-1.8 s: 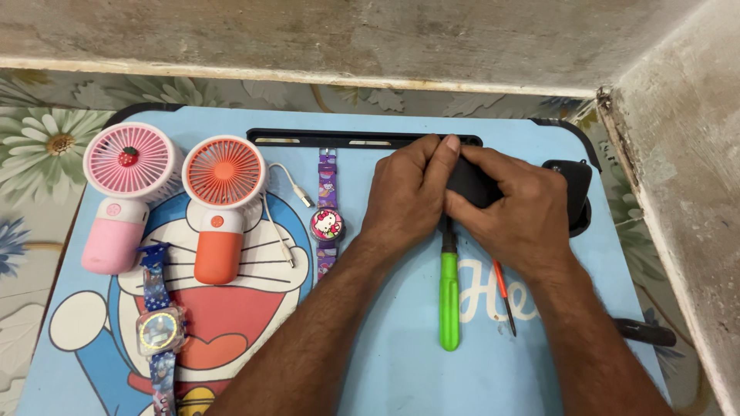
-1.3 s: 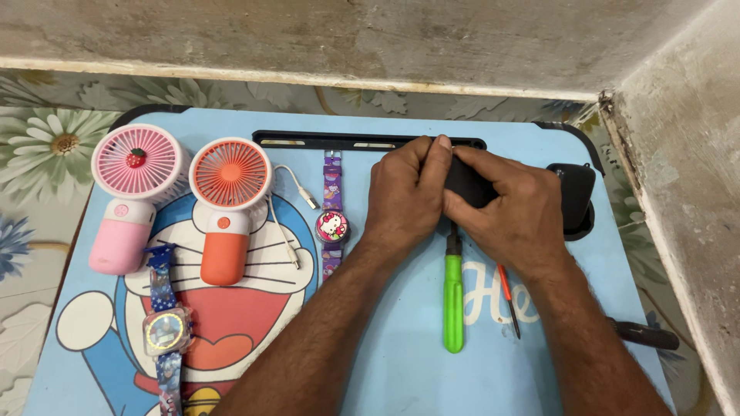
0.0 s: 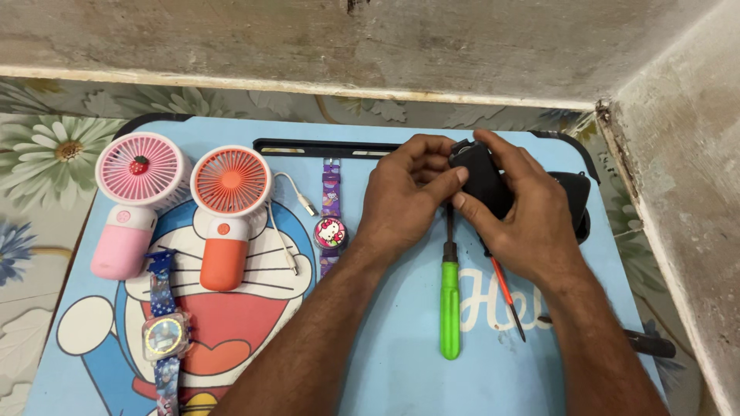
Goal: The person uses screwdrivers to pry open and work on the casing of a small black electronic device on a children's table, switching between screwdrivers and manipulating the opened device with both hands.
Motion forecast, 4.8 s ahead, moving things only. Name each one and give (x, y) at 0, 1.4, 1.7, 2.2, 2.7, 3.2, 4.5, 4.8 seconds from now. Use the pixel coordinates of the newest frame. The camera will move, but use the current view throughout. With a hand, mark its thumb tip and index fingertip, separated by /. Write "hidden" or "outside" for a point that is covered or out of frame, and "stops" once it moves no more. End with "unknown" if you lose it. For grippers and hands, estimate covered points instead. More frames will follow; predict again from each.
small black electronic device: (482, 179) (443, 170) (439, 167) (438, 164) (441, 165) (450, 168) (439, 173) (432, 172)
green-handled screwdriver: (450, 278) (467, 278) (579, 199) (542, 191) (469, 240) (460, 243) (481, 230) (474, 208)
thin red and black screwdriver: (497, 269) (497, 269) (497, 269) (497, 269) (497, 269) (504, 292) (513, 260) (513, 260)
left hand: (464, 173)/(458, 152) (457, 166)/(448, 132) (452, 164)/(443, 128) (446, 157)/(444, 128) (442, 152)/(445, 126) (455, 167)/(455, 138) (444, 151)/(447, 127) (435, 148)/(442, 125)
right hand: (455, 202)/(479, 135) (477, 277)/(456, 251) (557, 200)/(551, 167) (561, 191)/(535, 154) (448, 236)/(456, 216) (438, 241)/(452, 219) (461, 236)/(480, 189) (459, 207)/(476, 149)

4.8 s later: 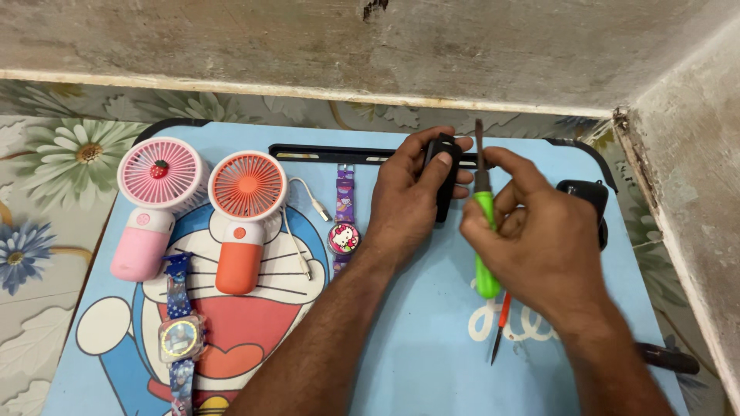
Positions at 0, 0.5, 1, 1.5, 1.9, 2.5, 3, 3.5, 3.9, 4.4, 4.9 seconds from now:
small black electronic device: (443, 177) (436, 176) (435, 176) (431, 173) (430, 173) (429, 172) stops
green-handled screwdriver: (484, 213) (449, 226) (444, 225) (438, 222) (437, 221) (435, 220) (432, 220) (440, 220) stops
left hand: (446, 153)/(453, 130) (432, 145)/(449, 128) (436, 145)/(451, 126) (430, 143)/(445, 124) (432, 142)/(446, 123) (430, 142)/(443, 124) (427, 137)/(440, 120) (433, 142)/(434, 124) stops
right hand: (470, 212)/(487, 154) (439, 224)/(453, 160) (437, 220)/(451, 157) (434, 215)/(443, 153) (434, 215)/(445, 155) (432, 212)/(444, 154) (424, 212)/(437, 149) (431, 213)/(442, 156) (438, 215)/(450, 145) stops

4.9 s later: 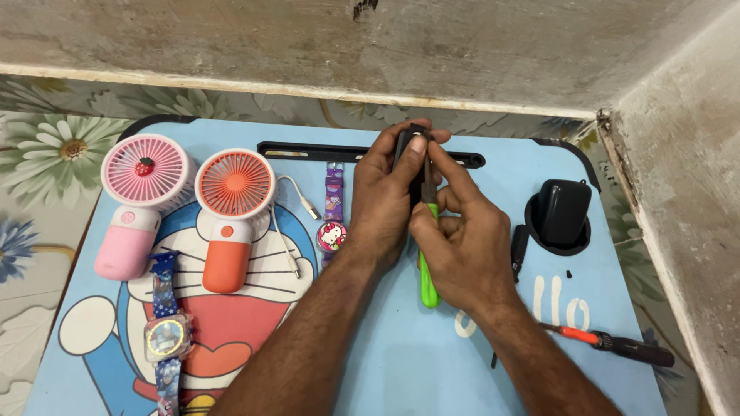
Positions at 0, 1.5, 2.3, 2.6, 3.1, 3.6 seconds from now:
small black electronic device: (414, 174) (412, 171) (414, 171) (423, 169) (435, 175) (453, 182)
green-handled screwdriver: (429, 221) (426, 225) (465, 228) (470, 242) (466, 237) (466, 237)
left hand: (419, 141)/(427, 127) (424, 141)/(429, 128) (401, 146)/(429, 124) (420, 147)/(433, 124) (439, 156)/(447, 135) (487, 205)/(465, 149)
right hand: (427, 216)/(436, 149) (422, 207)/(434, 152) (455, 216)/(474, 167) (458, 226)/(478, 190) (493, 159)/(498, 159) (482, 166)/(473, 172)

